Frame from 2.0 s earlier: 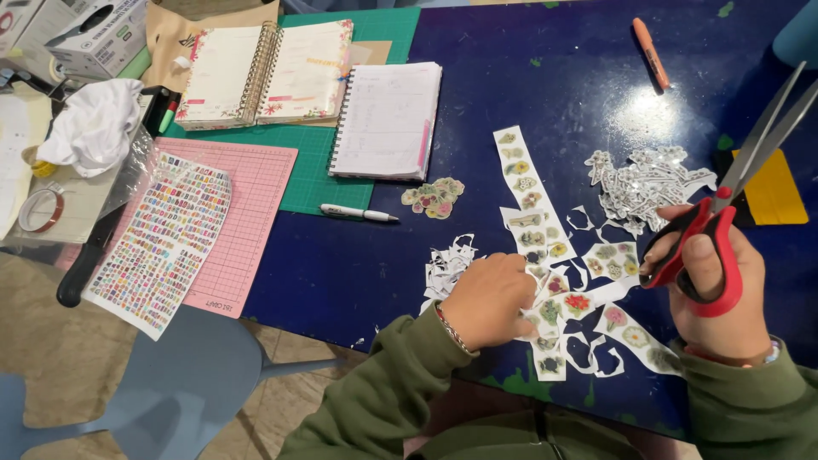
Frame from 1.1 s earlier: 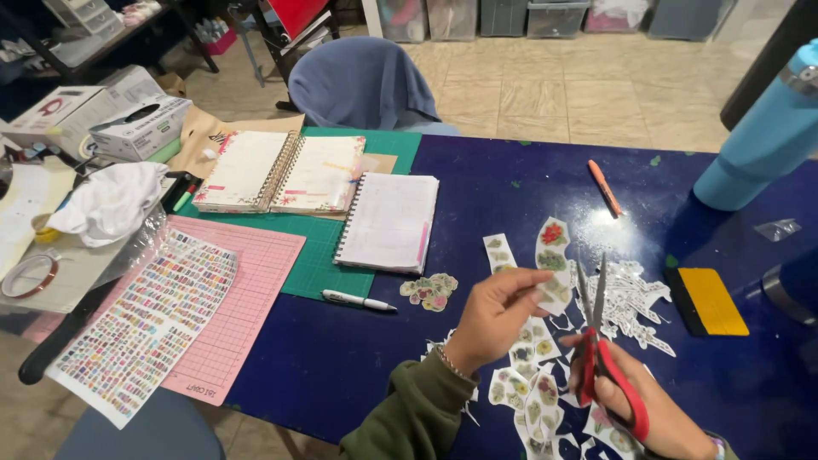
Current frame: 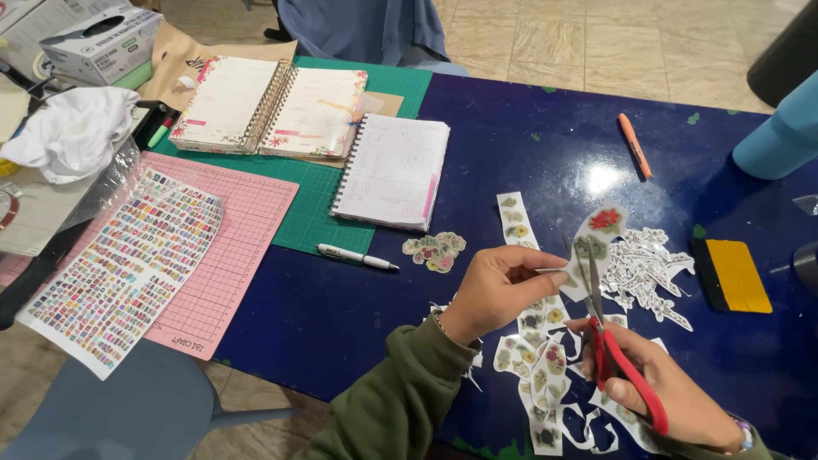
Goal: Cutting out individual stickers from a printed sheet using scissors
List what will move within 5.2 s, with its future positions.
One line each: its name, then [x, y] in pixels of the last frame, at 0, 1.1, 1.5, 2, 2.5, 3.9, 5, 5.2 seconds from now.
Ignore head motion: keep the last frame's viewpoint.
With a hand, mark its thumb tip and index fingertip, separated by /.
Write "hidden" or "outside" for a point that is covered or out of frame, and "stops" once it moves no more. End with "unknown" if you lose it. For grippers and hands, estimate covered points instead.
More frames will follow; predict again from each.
sticker strip with red flower: [596, 238] [601, 235] [607, 242] [610, 243] hidden hidden [530, 244] [530, 244]
left hand: [563, 280]/[566, 267] [565, 282]/[558, 272] [563, 281]/[557, 270] [563, 282]/[556, 271] [564, 279]/[562, 271] [569, 284]/[557, 272] [576, 297]/[569, 275] [577, 300]/[568, 278]
right hand: [606, 382]/[569, 325] [602, 379]/[569, 340] stops

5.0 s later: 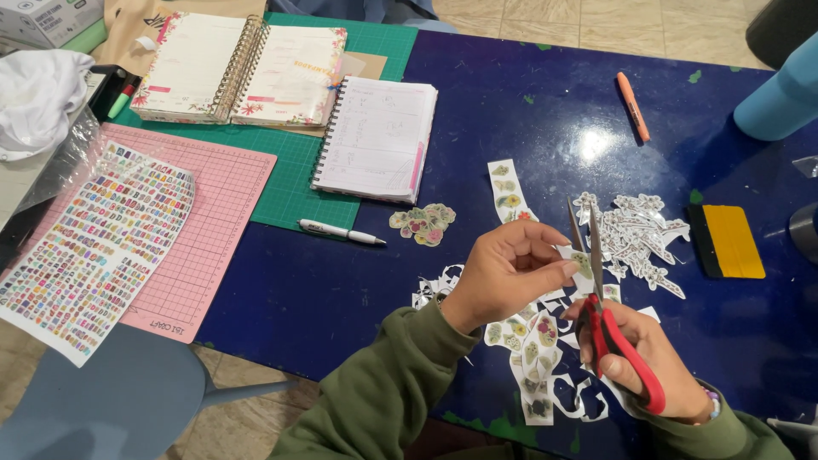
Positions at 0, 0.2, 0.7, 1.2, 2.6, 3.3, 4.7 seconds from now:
left hand: [573, 272]/[566, 248] [574, 274]/[565, 252] [571, 272]/[565, 251] [568, 268]/[564, 248] [561, 260]/[550, 241] [567, 275]/[542, 256] [566, 263]/[540, 248]

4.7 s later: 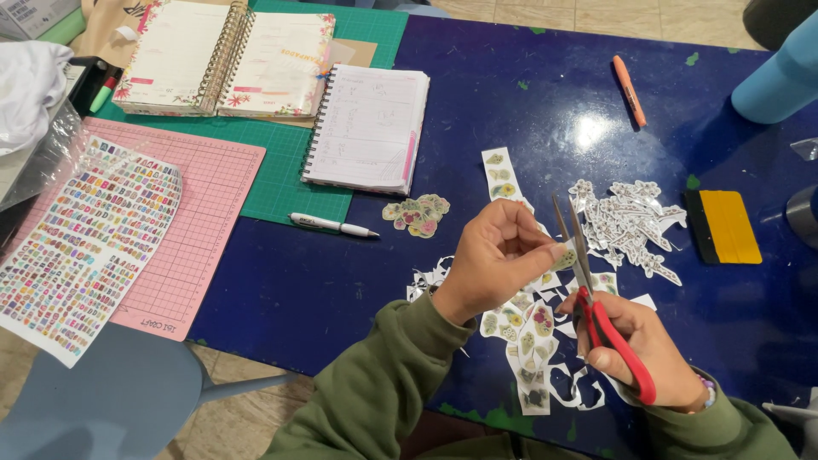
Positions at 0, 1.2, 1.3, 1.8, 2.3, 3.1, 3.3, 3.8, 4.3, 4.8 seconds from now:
red-handled scissors: [587, 290] [591, 289] [591, 288] [595, 289] [484, 303] [317, 435] [316, 431] [467, 310] [570, 291] [583, 287]
small green plant sticker: [566, 256] [572, 256] [574, 256] [581, 256] [456, 277] [451, 282] [450, 283] [447, 286] [557, 269] [568, 265]
left hand: [561, 251]/[534, 236] [566, 262]/[566, 252] [568, 262]/[567, 251] [572, 262]/[572, 252] [460, 296]/[451, 273] [296, 418]/[283, 407] [289, 423]/[277, 418] [448, 298]/[444, 284] [552, 282]/[553, 261] [563, 274]/[568, 257]
right hand: [590, 354]/[560, 312] [594, 353]/[563, 312] [595, 353]/[564, 311] [597, 354]/[567, 311] [492, 366]/[472, 313] outside/[333, 446] outside/[333, 443] [478, 369]/[452, 322] [579, 360]/[540, 306] [592, 357]/[552, 317]

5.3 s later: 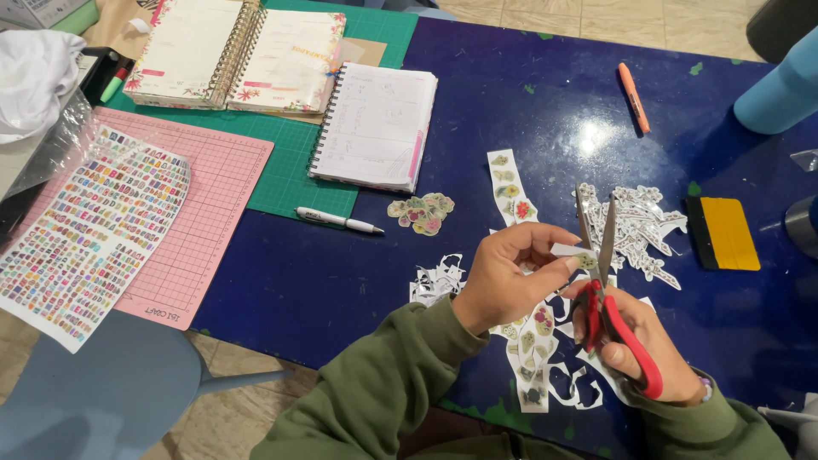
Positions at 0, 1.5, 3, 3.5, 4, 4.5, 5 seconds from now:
left hand: [575, 262]/[574, 246] [567, 252]/[561, 236] stops

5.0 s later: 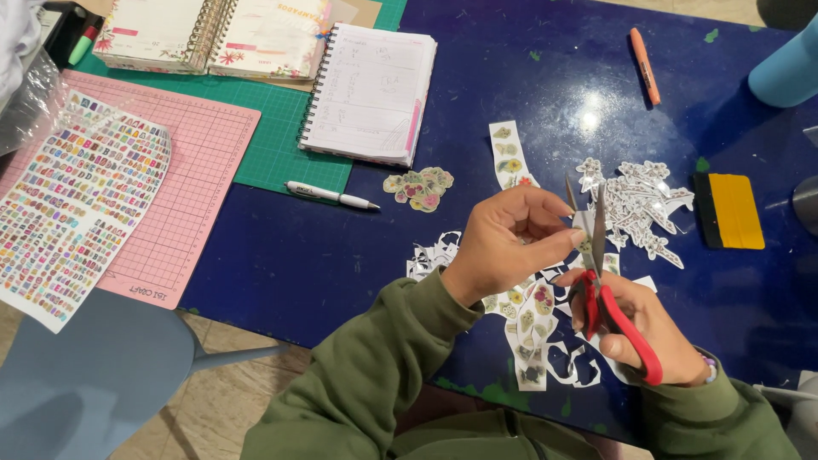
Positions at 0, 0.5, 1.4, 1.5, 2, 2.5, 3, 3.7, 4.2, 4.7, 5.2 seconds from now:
left hand: [578, 239]/[568, 219] [579, 239]/[568, 216] [584, 243]/[571, 214] [583, 243]/[569, 212] [580, 237]/[564, 207] [576, 231]/[560, 203] [586, 241]/[580, 232] [588, 246]/[579, 234] [585, 241]/[579, 232] [582, 239]/[577, 245] [584, 246]/[567, 253]

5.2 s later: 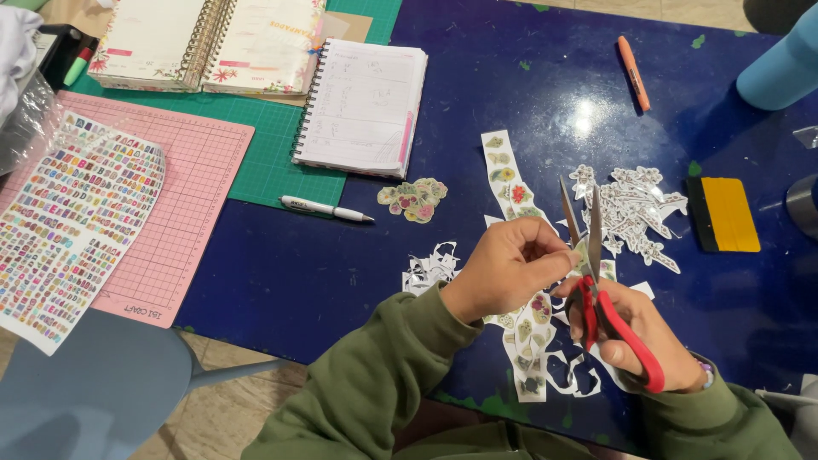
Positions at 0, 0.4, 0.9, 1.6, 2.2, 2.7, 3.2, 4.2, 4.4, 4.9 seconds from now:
right hand: [610, 350]/[558, 297] [606, 347]/[559, 299] [601, 343]/[562, 297] [612, 354]/[558, 298] [614, 357]/[561, 302] [623, 360]/[564, 305] [625, 360]/[564, 307] [628, 349]/[557, 294] [630, 350]/[560, 300] [624, 348]/[574, 313]

